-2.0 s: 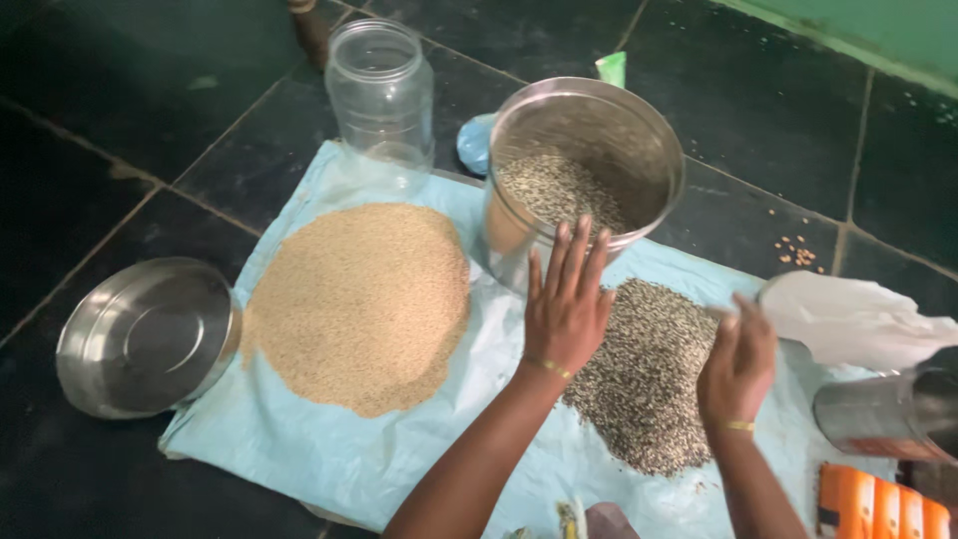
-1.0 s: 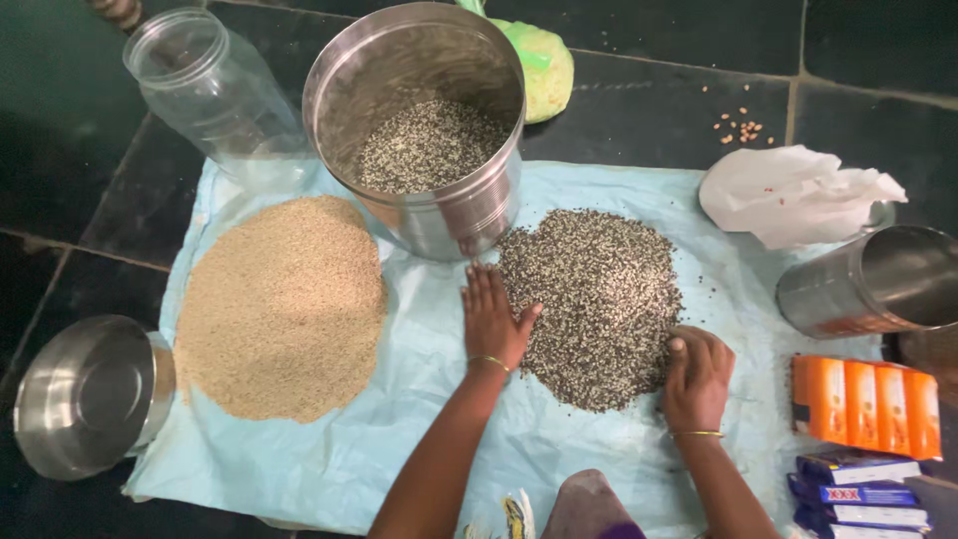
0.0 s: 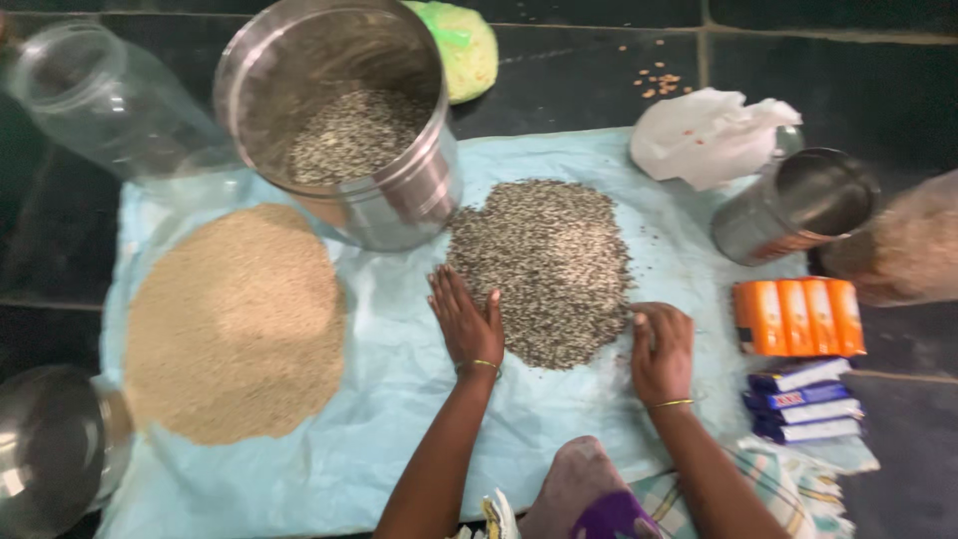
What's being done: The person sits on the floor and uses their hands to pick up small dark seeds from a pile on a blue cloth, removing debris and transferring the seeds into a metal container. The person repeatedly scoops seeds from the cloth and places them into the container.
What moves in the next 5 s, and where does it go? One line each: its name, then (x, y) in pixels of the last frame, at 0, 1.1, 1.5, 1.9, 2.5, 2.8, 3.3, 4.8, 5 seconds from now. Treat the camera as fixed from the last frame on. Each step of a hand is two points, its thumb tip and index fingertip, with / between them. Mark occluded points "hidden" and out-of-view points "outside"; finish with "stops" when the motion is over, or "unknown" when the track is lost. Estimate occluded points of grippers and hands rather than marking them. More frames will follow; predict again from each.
pile of black and white seeds: (545, 273) (545, 273) (553, 252) (560, 250) (540, 242) (534, 252) (561, 269) stops
handful of black and white seeds: hidden hidden hidden hidden (577, 275) (592, 267) (584, 150) hidden hidden
left hand: (497, 290)/(448, 268) (480, 271)/(460, 253) (521, 244)/(528, 220) (544, 231)/(558, 216) (552, 241)/(587, 244) (574, 256)/(612, 253) (439, 232)/(482, 212) (500, 206)/(500, 193) (492, 212)/(492, 198)
right hand: (639, 316)/(635, 310) (681, 294)/(641, 280) (656, 290)/(613, 275) (634, 286)/(599, 271) (593, 261)/(576, 245) (606, 259)/(586, 237) (601, 123)/(593, 94) (555, 150)/(546, 145) (539, 160)/(542, 153)

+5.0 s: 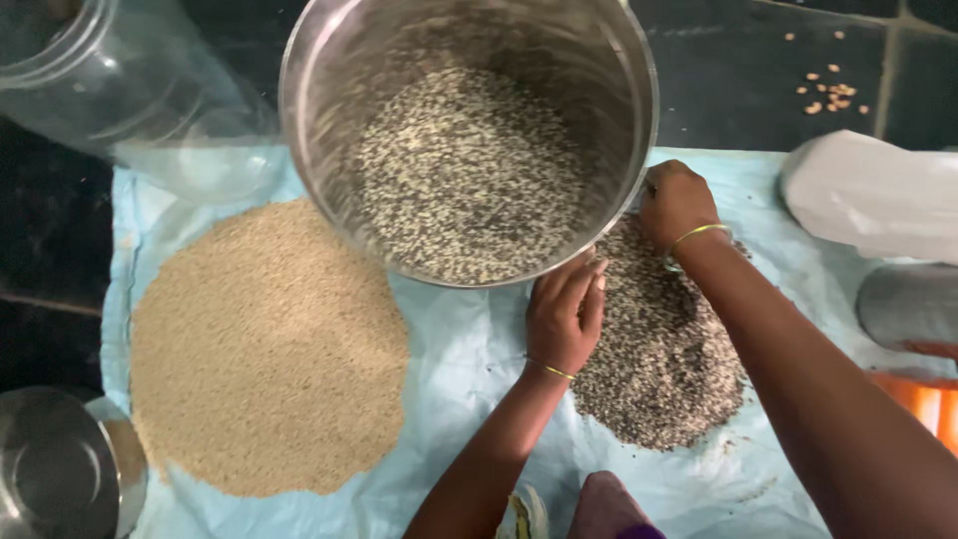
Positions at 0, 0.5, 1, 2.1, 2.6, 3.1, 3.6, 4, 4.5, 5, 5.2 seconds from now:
pile of black and white seeds: (656, 341) (660, 350) (676, 348) (645, 330) (645, 330) (622, 344) (612, 343) stops
left hand: (599, 279)/(601, 260) (592, 292)/(585, 273) (596, 305)/(581, 263) (631, 400)/(593, 336) (484, 398)/(476, 354) (475, 393)/(461, 331) (509, 467)/(494, 357) (502, 470)/(489, 356) (503, 470)/(494, 355) (506, 475)/(497, 358) (503, 458)/(500, 357)
right hand: (645, 191)/(648, 180) (603, 201)/(600, 190) (603, 290)/(593, 268) (728, 410)/(718, 393) (754, 353)/(770, 330) (699, 371)/(717, 328) (725, 349)/(746, 313) (794, 365)/(775, 348) (764, 377)/(754, 337) (734, 393)/(720, 388) (733, 394)/(715, 385)

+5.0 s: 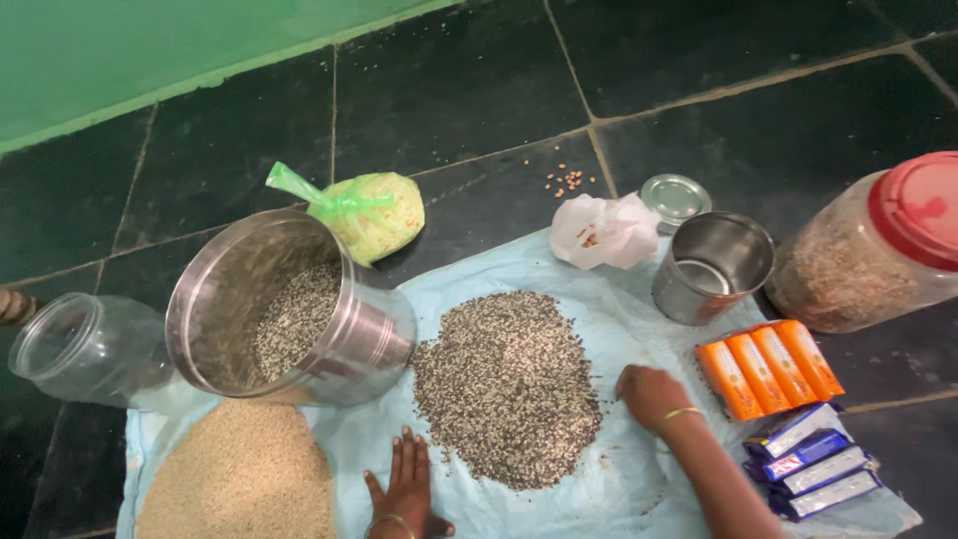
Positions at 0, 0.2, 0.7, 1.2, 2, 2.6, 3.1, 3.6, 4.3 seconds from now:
handful of black and white seeds: hidden hidden hidden hidden (529, 400) (486, 372) (257, 287) hidden hidden
left hand: (452, 538)/(417, 438) (447, 524)/(420, 435) (446, 479)/(415, 433) (472, 450)/(437, 413) (518, 419)/(513, 396) (431, 412)/(417, 380) (433, 435)/(398, 393) (448, 433)/(420, 390) (473, 479)/(468, 438)
right hand: (623, 386)/(616, 387) (608, 386)/(596, 385) (590, 410)/(600, 412) (557, 406)/(565, 417) (545, 385)/(531, 401) (482, 344)/(473, 362) (237, 259)/(249, 272) (461, 354)/(458, 350) (520, 452)/(509, 452)

